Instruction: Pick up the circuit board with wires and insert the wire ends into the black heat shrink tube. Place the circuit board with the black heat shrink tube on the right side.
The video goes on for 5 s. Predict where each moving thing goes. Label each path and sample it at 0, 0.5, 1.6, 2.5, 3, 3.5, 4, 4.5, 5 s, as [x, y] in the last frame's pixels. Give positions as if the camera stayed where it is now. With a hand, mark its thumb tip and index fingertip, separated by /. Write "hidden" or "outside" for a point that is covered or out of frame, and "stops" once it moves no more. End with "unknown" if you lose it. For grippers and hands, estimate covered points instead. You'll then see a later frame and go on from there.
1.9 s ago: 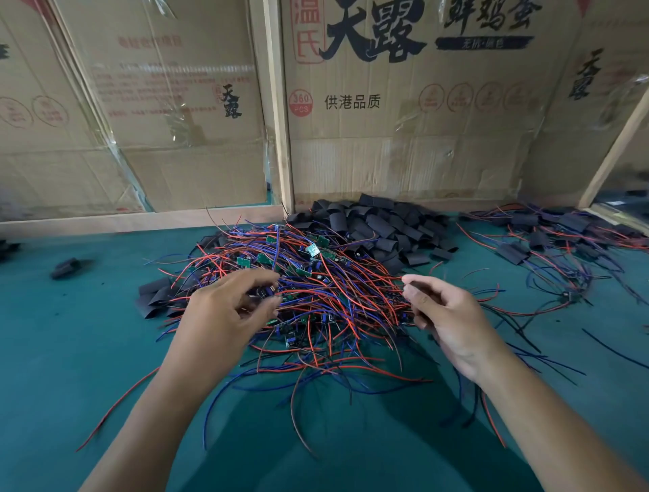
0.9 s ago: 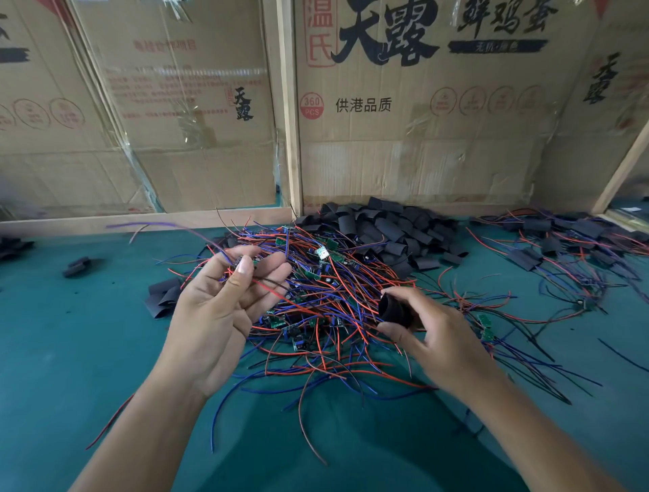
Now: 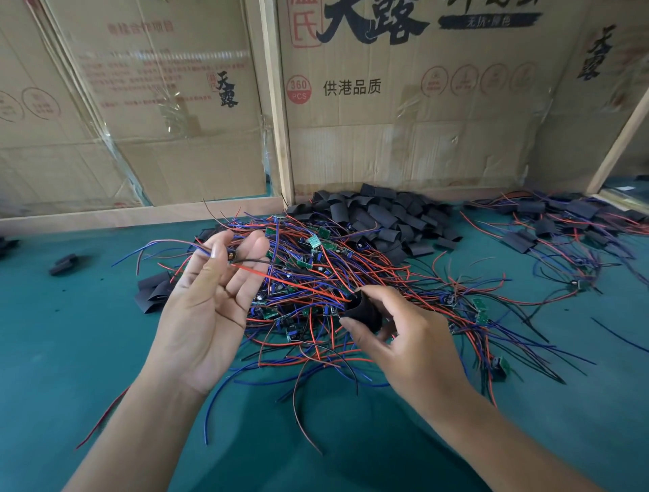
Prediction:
black heat shrink tube: [363, 311] [365, 308] [358, 314] [359, 318] [360, 326] [404, 282] hidden hidden hidden
small circuit board with wires: [231, 256] [232, 257] [329, 310] [337, 316] [341, 325] [391, 280] hidden hidden hidden
left hand: [220, 246]/[231, 237] [242, 253]/[249, 247] [341, 302]/[333, 312] [334, 304]/[349, 310] [340, 312]/[356, 331] [307, 291]/[319, 297] [297, 291]/[300, 301] [304, 299]/[308, 308] [367, 346]/[349, 295]
right hand: [346, 320]/[355, 303] [347, 316]/[354, 295] [343, 326]/[350, 281] [353, 319]/[340, 295] [347, 335]/[341, 292] [393, 285]/[394, 272] [494, 199]/[518, 188] [442, 238]/[449, 239] [345, 304]/[346, 331]

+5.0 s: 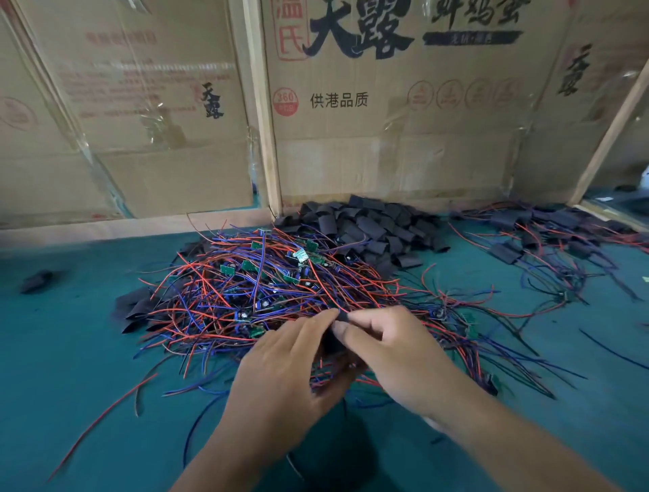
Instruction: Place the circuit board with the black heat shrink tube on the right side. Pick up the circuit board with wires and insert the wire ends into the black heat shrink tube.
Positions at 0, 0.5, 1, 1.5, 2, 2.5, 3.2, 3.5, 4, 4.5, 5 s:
black heat shrink tube: [336, 333] [341, 345] [375, 316] [371, 320] [427, 275] [417, 281] [400, 285] [368, 316] [318, 337] [282, 419] [321, 393]
small circuit board with wires: hidden hidden hidden hidden [250, 337] [245, 310] [252, 312] [215, 300] [250, 314] [265, 313] [264, 320]
left hand: [356, 369]/[336, 313] [354, 369]/[341, 321] [286, 342]/[282, 340] [294, 356]/[278, 347] [284, 315]/[286, 332] [244, 291]/[266, 300] [245, 277]/[263, 301] [208, 269]/[221, 287] [239, 278]/[260, 294] [254, 280]/[281, 295] [267, 302]/[274, 303]
right hand: [333, 324]/[334, 352] [339, 328]/[315, 352] [375, 303]/[347, 316] [372, 306]/[343, 321] [433, 262]/[399, 269] [423, 266]/[393, 275] [407, 276]/[379, 282] [376, 309]/[352, 310] [325, 347]/[314, 327] [283, 418]/[275, 413] [317, 383]/[299, 382]

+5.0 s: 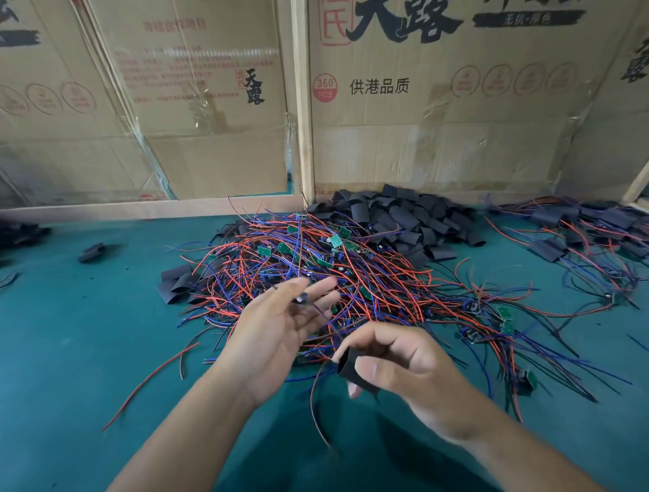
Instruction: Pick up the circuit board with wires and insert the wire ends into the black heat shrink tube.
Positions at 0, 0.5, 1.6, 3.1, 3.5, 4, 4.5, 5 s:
black heat shrink tube: [358, 369] [375, 397] [428, 305] [362, 363] [382, 341] [385, 329] [382, 330] [388, 326]
small circuit board with wires: [301, 299] hidden hidden [329, 366] [350, 335] [362, 327] [363, 327] [370, 326]
left hand: [304, 283]/[311, 284] [343, 335]/[376, 325] [363, 321]/[368, 339] [329, 372]/[322, 363] [344, 312]/[341, 325] [356, 333]/[351, 327] [368, 336]/[360, 326] [356, 327]/[366, 322]
right hand: [355, 359]/[337, 358] [365, 391]/[357, 393] [425, 315]/[411, 294] [351, 373]/[349, 352] [375, 353]/[366, 330] [376, 341]/[372, 322] [372, 342]/[369, 320] [377, 338]/[374, 315]

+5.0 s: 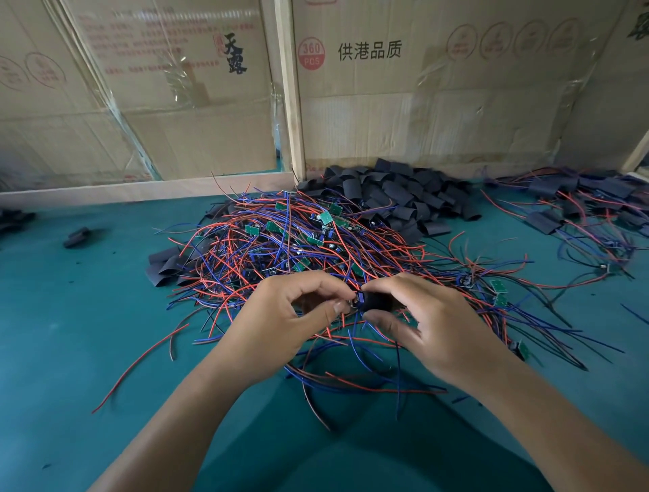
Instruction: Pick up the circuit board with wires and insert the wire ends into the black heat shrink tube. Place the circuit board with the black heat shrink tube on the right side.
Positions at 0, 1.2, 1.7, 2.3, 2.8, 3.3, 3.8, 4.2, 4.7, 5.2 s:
black heat shrink tube: [377, 301] [372, 313] [367, 314] [464, 226] hidden hidden hidden hidden hidden hidden
small circuit board with wires: [358, 301] [354, 312] [355, 315] hidden hidden hidden hidden hidden hidden hidden
black heat shrink tube: hidden hidden hidden hidden hidden hidden [358, 311] [362, 316] [380, 293] [381, 291]
left hand: [344, 303]/[354, 298] [345, 317]/[364, 309] [345, 318]/[366, 313] [304, 269]/[308, 265] [305, 275]/[307, 278] [304, 282]/[306, 295] [373, 342]/[370, 282] [379, 352]/[370, 274] [294, 290]/[289, 268] [297, 279]/[286, 274]
right hand: [366, 314]/[363, 291] [365, 322]/[356, 298] [363, 322]/[353, 301] [463, 232]/[468, 220] [483, 194]/[490, 185] [449, 212]/[442, 208] [357, 309]/[343, 314] [360, 302]/[334, 308] [383, 282]/[355, 285] [385, 281]/[358, 286]

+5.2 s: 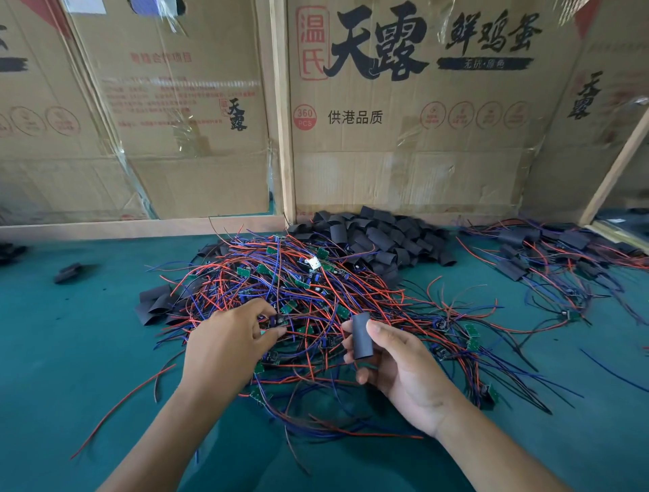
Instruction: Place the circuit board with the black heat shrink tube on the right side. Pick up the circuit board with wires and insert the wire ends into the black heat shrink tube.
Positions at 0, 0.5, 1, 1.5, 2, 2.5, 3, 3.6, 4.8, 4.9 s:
black heat shrink tube: [362, 335] [370, 330] [370, 329] [371, 332] [321, 376] [334, 370] [339, 349] [332, 360] [344, 356] [348, 351]
small circuit board with wires: [272, 322] [243, 281] [252, 288] [258, 292] [272, 295] [249, 286] [227, 275] [226, 269] [271, 299] [274, 299]
left hand: [285, 322]/[274, 316] [250, 284]/[234, 273] [256, 285]/[226, 246] [273, 290]/[224, 297] [282, 296]/[279, 290] [259, 282]/[259, 284] [236, 271]/[236, 269] [231, 269]/[236, 267] [285, 303]/[296, 304] [290, 299]/[305, 302]
right hand: [365, 326]/[341, 329] [367, 320]/[348, 324] [372, 322]/[352, 321] [368, 325]/[355, 316] [318, 391]/[311, 367] [330, 372]/[320, 369] [336, 364]/[330, 346] [330, 373]/[320, 345] [333, 369]/[330, 337] [335, 363]/[337, 332]

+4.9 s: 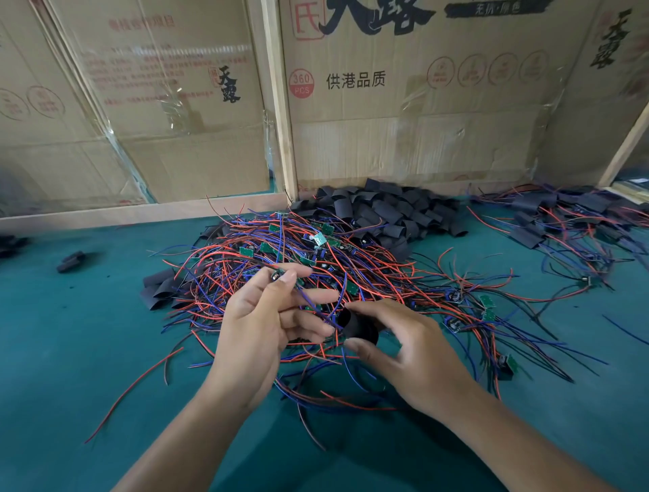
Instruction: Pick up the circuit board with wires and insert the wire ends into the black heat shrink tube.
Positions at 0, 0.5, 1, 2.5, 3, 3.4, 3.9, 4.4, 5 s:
black heat shrink tube: [358, 327] [368, 320] [366, 324] [362, 329] [359, 331] [356, 335] [356, 334] [417, 260] hidden
small circuit board with wires: [278, 276] [312, 298] [341, 313] [341, 323] [339, 322] [341, 328] [343, 326] hidden hidden
left hand: [294, 274]/[310, 278] [308, 283]/[335, 290] [335, 304]/[330, 308] [342, 323]/[338, 329] [340, 327]/[336, 332] [341, 330]/[338, 333] [345, 330]/[342, 332] [296, 289]/[292, 299] [291, 292]/[289, 306]
right hand: [346, 339]/[346, 307] [354, 330]/[356, 303] [352, 337]/[352, 307] [351, 341]/[347, 306] [351, 349]/[345, 304] [364, 345]/[347, 312] [368, 354]/[352, 309] [423, 277]/[422, 253] [440, 218]/[440, 213]

